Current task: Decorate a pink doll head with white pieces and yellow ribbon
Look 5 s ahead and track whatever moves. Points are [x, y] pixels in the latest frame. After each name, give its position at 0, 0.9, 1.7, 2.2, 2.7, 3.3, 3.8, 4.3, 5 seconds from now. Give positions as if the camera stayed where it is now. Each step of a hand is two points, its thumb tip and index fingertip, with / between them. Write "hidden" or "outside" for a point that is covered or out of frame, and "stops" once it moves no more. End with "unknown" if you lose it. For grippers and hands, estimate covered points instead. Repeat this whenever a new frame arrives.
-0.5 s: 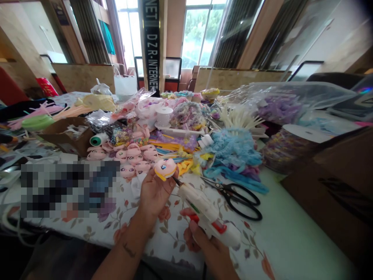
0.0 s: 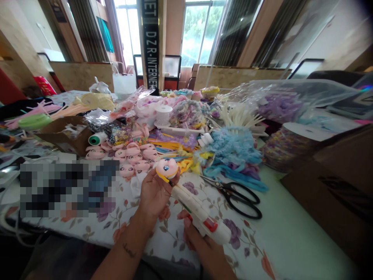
pink doll head with yellow ribbon: [167, 169] [167, 168] [165, 168] [165, 168] [164, 167] [166, 169] [171, 170] [173, 169] [175, 170]
white hot glue gun: [199, 213] [200, 213] [203, 212] [204, 212] [207, 208] [321, 206] [305, 194] [310, 198] [310, 198]
right hand: [185, 216]/[182, 223] [186, 215]/[187, 235] [188, 215]/[187, 232] [187, 215]/[186, 227] [190, 212]/[185, 212] [296, 205]/[292, 213] [287, 197]/[298, 209] [214, 195]/[213, 196] [186, 184]/[185, 186]

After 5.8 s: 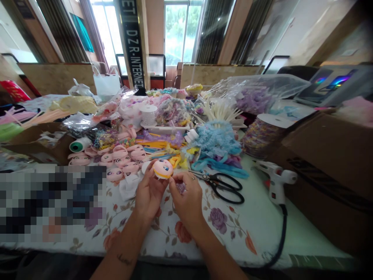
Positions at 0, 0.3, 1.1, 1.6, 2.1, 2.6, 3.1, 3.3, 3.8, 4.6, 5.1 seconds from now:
pink doll head with yellow ribbon: [163, 169] [163, 169] [166, 172] [169, 174] [170, 173] [172, 174] [174, 174] [179, 167] [183, 165] [179, 166] [179, 166]
left hand: [154, 167]/[155, 159] [154, 168]/[156, 159] [158, 168]/[160, 158] [161, 169]/[167, 160] [162, 169]/[167, 162] [164, 170]/[168, 163] [164, 168]/[165, 168] [173, 165]/[173, 165] [185, 169]/[179, 160] [181, 171]/[175, 162] [179, 170]/[174, 162]
right hand: [173, 178]/[173, 183] [174, 178]/[173, 183] [173, 176]/[182, 164] [174, 180]/[175, 155] [176, 177]/[170, 165] [177, 179]/[173, 167] [178, 178]/[176, 165] [184, 173]/[181, 160] [186, 169]/[185, 158] [183, 172]/[182, 160] [184, 173]/[181, 160]

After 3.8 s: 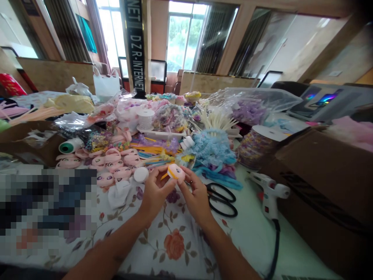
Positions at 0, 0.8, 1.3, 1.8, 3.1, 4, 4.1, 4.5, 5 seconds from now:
pink doll head with yellow ribbon: [176, 173] [172, 174] [171, 174] [170, 174] [159, 168] stops
left hand: [178, 179]/[172, 168] [173, 180]/[168, 170] [172, 179]/[167, 170] [170, 177]/[165, 169] [152, 168]/[154, 164] stops
right hand: [179, 178]/[179, 166] [176, 181]/[175, 168] [177, 182]/[175, 168] [179, 184]/[180, 165] [180, 178]/[177, 182] [174, 181]/[173, 188] [176, 179]/[172, 188] [170, 187]/[170, 192] [168, 188]/[165, 190]

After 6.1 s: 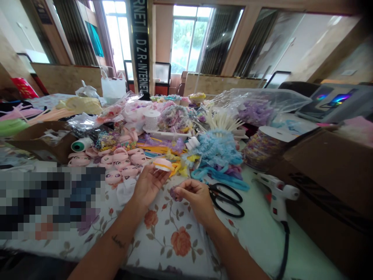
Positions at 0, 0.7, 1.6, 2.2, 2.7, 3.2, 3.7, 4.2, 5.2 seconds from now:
pink doll head with yellow ribbon: [162, 165] [163, 165] [180, 178] [180, 179] [180, 178] [180, 178] [180, 178] [181, 181] [181, 186]
left hand: [155, 165]/[158, 164] [156, 165]/[158, 163] [179, 184]/[175, 170] [180, 185]/[175, 171] [180, 181]/[178, 170] [178, 182]/[175, 171] [179, 184]/[176, 170] [177, 192]/[177, 172] [178, 196]/[179, 181]
right hand: [175, 188]/[179, 190] [155, 276]/[146, 263] [181, 186]/[187, 174] [180, 189]/[183, 175] [182, 184]/[184, 173] [181, 184]/[185, 178] [181, 186]/[186, 179] [182, 193]/[189, 179] [185, 198]/[189, 184]

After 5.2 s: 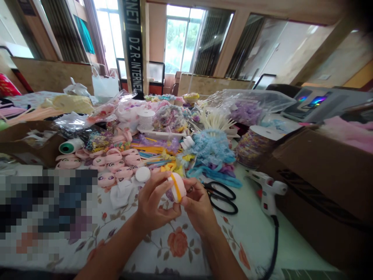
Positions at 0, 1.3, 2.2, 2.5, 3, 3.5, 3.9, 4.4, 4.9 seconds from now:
pink doll head with yellow ribbon: [177, 187] [177, 184] [179, 187] [183, 186] [187, 184] [185, 185] [185, 184] [183, 186] [182, 188]
left hand: [174, 197]/[176, 181] [175, 195]/[170, 180] [175, 196]/[176, 182] [177, 194]/[181, 183] [183, 198]/[177, 180] [180, 196]/[177, 178] [179, 194]/[177, 176] [169, 180]/[171, 180] [171, 184]/[171, 183]
right hand: [182, 199]/[185, 184] [184, 193]/[179, 172] [181, 194]/[180, 175] [188, 190]/[183, 174] [191, 189]/[187, 171] [187, 191]/[185, 173] [184, 191]/[185, 172] [182, 197]/[183, 173] [185, 195]/[179, 176]

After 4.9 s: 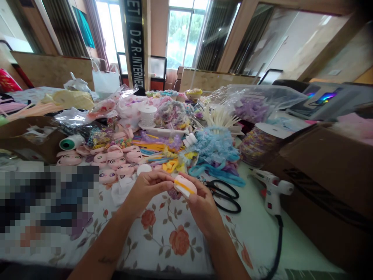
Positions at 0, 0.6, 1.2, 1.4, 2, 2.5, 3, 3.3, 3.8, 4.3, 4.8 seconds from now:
pink doll head with yellow ribbon: [185, 187] [184, 186] [184, 186] [184, 186] [184, 185] [183, 186] [182, 187] [181, 186] [181, 187] [179, 182] [179, 178]
left hand: [173, 183]/[174, 182] [172, 182]/[174, 181] [173, 182]/[174, 181] [173, 183]/[174, 181] [173, 182]/[174, 182] [173, 182]/[174, 183] [173, 184]/[171, 183] [173, 182]/[172, 180] [171, 182]/[171, 178] [167, 171]/[171, 168] [171, 177]/[174, 166]
right hand: [188, 195]/[182, 174] [186, 193]/[182, 173] [186, 193]/[182, 173] [185, 193]/[182, 173] [186, 193]/[182, 173] [184, 194]/[181, 174] [182, 196]/[180, 176] [182, 194]/[180, 174] [181, 196]/[181, 173] [174, 191]/[185, 169] [173, 191]/[191, 168]

